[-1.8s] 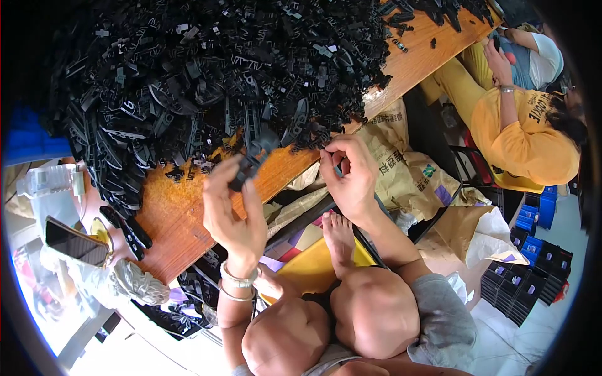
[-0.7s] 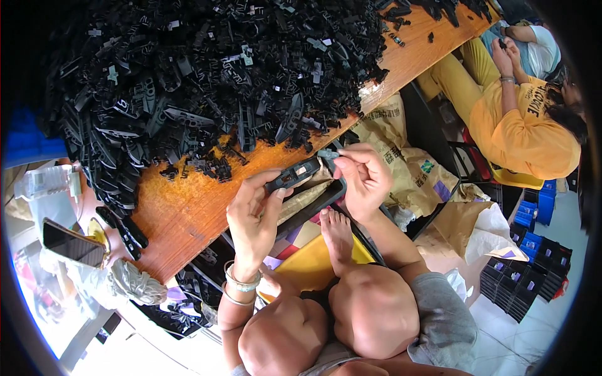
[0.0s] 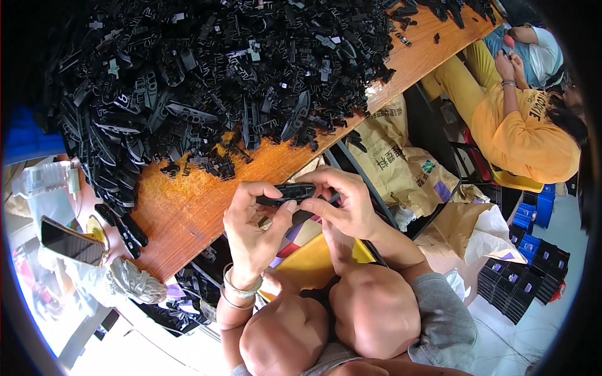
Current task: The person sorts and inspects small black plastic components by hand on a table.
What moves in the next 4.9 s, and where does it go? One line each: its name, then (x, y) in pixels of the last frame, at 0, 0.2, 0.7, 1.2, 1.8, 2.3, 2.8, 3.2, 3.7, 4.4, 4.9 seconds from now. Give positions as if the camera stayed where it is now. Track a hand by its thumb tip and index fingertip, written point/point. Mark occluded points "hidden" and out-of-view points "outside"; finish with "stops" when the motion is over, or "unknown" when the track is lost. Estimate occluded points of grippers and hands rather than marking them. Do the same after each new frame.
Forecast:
black oval plastic shell: (250, 125) (250, 125) (250, 125) (250, 119) (231, 147) (263, 182) (282, 216) (259, 211) (257, 213) hidden hidden
small black plastic clip: hidden hidden hidden (320, 152) (295, 170) (283, 180) (273, 202) hidden hidden hidden hidden
black oval plastic shell: (193, 114) (193, 114) (193, 114) (193, 114) (193, 114) (193, 114) (193, 114) (193, 114) (193, 114) (193, 114) (206, 121)
left hand: (290, 205)/(273, 191) (290, 211)/(279, 195) (240, 154)/(247, 137) (246, 137)/(247, 131) (214, 159)/(212, 153) (252, 197)/(246, 163) (275, 222)/(261, 181) (265, 216)/(249, 198) (262, 223)/(246, 206) (181, 129)/(188, 109) (190, 137)/(189, 124)
right hand: (306, 202)/(305, 179) (305, 208)/(304, 187) (317, 143)/(327, 140) (319, 154)/(327, 151) (301, 174)/(294, 161) (293, 186)/(279, 171) (283, 199)/(282, 194) (286, 200)/(289, 197) (276, 216)/(275, 192) (262, 153)/(263, 142) (268, 165)/(271, 155)

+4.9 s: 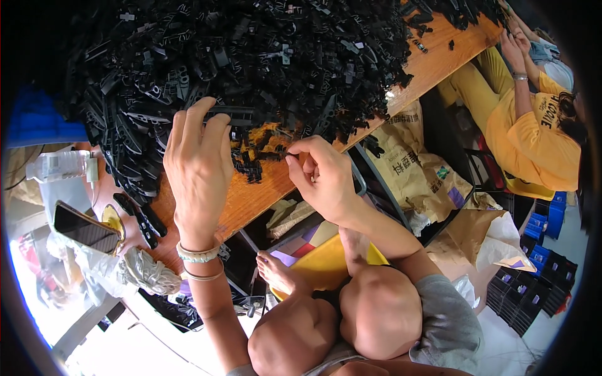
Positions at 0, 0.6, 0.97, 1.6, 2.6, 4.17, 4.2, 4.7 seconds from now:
black oval plastic shell: (235, 116) (222, 157) (260, 191) (276, 197) (279, 208) hidden hidden hidden
small black plastic clip: (281, 153) (285, 156) (274, 183) (281, 183) hidden hidden hidden hidden
black oval plastic shell: hidden hidden hidden hidden hidden (209, 150) (211, 154) (253, 203)
small black plastic clip: hidden hidden hidden hidden hidden (289, 150) (287, 151) (261, 195)
left hand: (218, 130)/(218, 118) (224, 159)/(207, 144) (271, 198)/(260, 176) (278, 204)/(250, 167) (282, 222)/(273, 204) (203, 170)/(206, 167) (203, 173)/(207, 169) (272, 210)/(252, 183)
right hand: (291, 161)/(294, 152) (297, 165)/(292, 154) (286, 183)/(286, 173) (290, 183)/(288, 174) (298, 223)/(293, 197) (298, 155)/(298, 152) (297, 155)/(298, 151) (277, 198)/(271, 193)

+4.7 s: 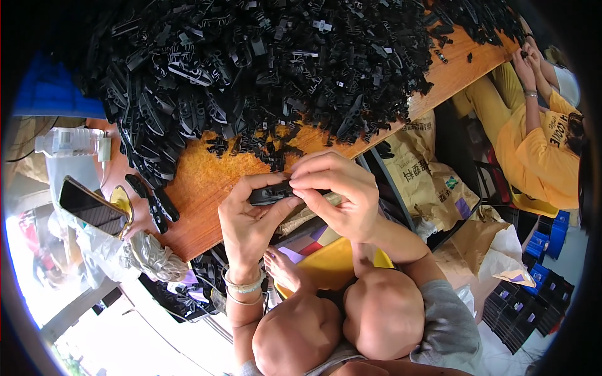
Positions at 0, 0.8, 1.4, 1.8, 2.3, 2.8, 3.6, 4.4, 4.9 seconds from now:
black oval plastic shell: hidden hidden (198, 118) (212, 133) (267, 168) (287, 174) (285, 188) hidden hidden
small black plastic clip: hidden hidden hidden (298, 131) (313, 138) (300, 161) hidden hidden hidden
black oval plastic shell: hidden hidden hidden hidden hidden hidden hidden (190, 112) (183, 127)
left hand: (292, 201)/(275, 173) (282, 205)/(279, 192) (203, 130)/(216, 100) (214, 147)/(198, 133) (263, 179)/(249, 160) (280, 186)/(264, 169) (286, 196)/(278, 181) (227, 126)/(199, 125) (190, 128)/(170, 126)
right hand: (300, 189)/(296, 183) (299, 200)/(291, 177) (302, 171)/(300, 163) (306, 140)/(304, 134) (319, 140)/(312, 131) (309, 163)/(310, 151) (304, 193)/(298, 172) (313, 119)/(308, 109) (312, 139)/(312, 127)

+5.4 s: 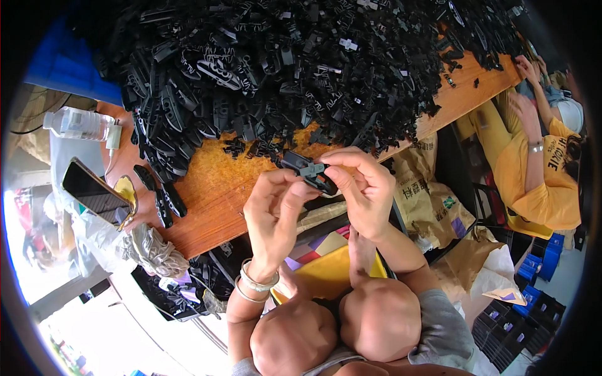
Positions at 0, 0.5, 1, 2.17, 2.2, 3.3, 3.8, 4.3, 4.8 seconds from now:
black oval plastic shell: (309, 173) (296, 181) (305, 203) hidden hidden hidden hidden hidden hidden
black oval plastic shell: hidden hidden hidden (263, 171) (267, 173) (310, 223) hidden hidden hidden
black oval plastic shell: hidden hidden hidden (224, 113) (224, 113) (224, 113) (220, 117) (223, 147) (270, 184)
small black plastic clip: hidden hidden hidden hidden hidden hidden (314, 137) (272, 182) (292, 172)
left hand: (312, 192)/(288, 168) (304, 188)/(289, 171) (309, 209)/(302, 187) (254, 183)/(245, 168) (258, 186)/(250, 171) (264, 195)/(256, 188) (223, 120)/(209, 114) (207, 154)/(209, 149) (267, 203)/(247, 164)
right hand: (327, 168)/(325, 157) (327, 174)/(323, 164) (329, 209)/(324, 192) (316, 162)/(313, 147) (313, 170)/(309, 154) (326, 225)/(316, 209) (323, 142)/(324, 134) (277, 189)/(277, 175) (301, 178)/(299, 163)

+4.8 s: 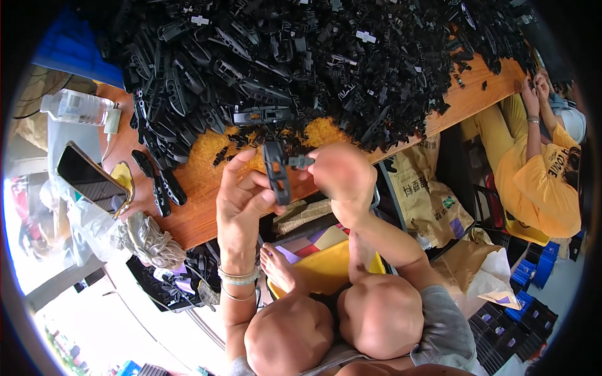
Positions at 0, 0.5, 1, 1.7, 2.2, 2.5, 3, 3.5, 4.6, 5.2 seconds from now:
black oval plastic shell: (277, 173) (290, 188) (288, 195) (316, 225) hidden hidden hidden hidden hidden hidden
small black plastic clip: (300, 162) (300, 184) (297, 191) hidden hidden hidden hidden hidden hidden hidden
black oval plastic shell: (264, 115) (264, 115) (264, 115) (264, 115) (263, 122) (279, 163) (296, 185) (311, 200) hidden hidden
small black plastic clip: hidden hidden hidden (320, 153) (319, 156) (333, 155) (307, 183) hidden hidden hidden
black oval plastic shell: hidden hidden hidden hidden hidden hidden hidden hidden (277, 148) (303, 180)
small black plastic clip: hidden hidden hidden hidden hidden hidden hidden hidden (328, 132) (310, 172)
left hand: (272, 193)/(252, 151) (304, 203)/(289, 179) (305, 202)/(290, 179) (288, 207)/(285, 187) (245, 135)/(242, 123) (273, 180)/(260, 167) (304, 200)/(293, 179) (310, 215)/(309, 198) (268, 155)/(268, 141) (313, 189)/(300, 166)
right hand: (309, 168)/(307, 153) (310, 179)/(304, 175) (314, 181)/(310, 179) (329, 227)/(322, 208) (328, 163)/(333, 154) (341, 160)/(349, 154) (322, 185)/(326, 178) (325, 212)/(325, 189) (336, 141)/(331, 129) (326, 168)/(323, 160)

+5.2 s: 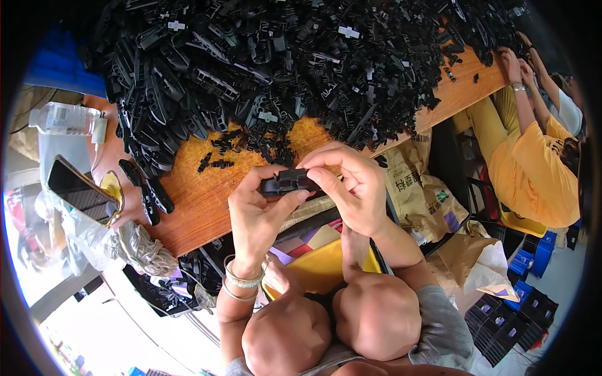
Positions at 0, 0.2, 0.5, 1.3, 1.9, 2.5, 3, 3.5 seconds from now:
black oval plastic shell: (288, 184) (284, 187) (283, 189) (298, 227) hidden hidden hidden hidden
black oval plastic shell: hidden hidden hidden hidden (216, 116) (251, 149) (272, 176) (272, 178)
small black plastic clip: hidden hidden hidden hidden (278, 111) (262, 141) (269, 172) hidden
left hand: (300, 192)/(285, 169) (294, 192)/(282, 172) (293, 195)/(283, 174) (232, 137)/(228, 120) (219, 107)/(207, 87) (240, 162)/(232, 146) (282, 187)/(267, 160) (271, 189)/(259, 172)
right hand: (311, 171)/(308, 163) (312, 174)/(309, 170) (308, 182)/(311, 174) (313, 228)/(306, 214) (279, 129)/(286, 114) (290, 147)/(282, 138) (285, 173)/(279, 165) (294, 177)/(289, 156)

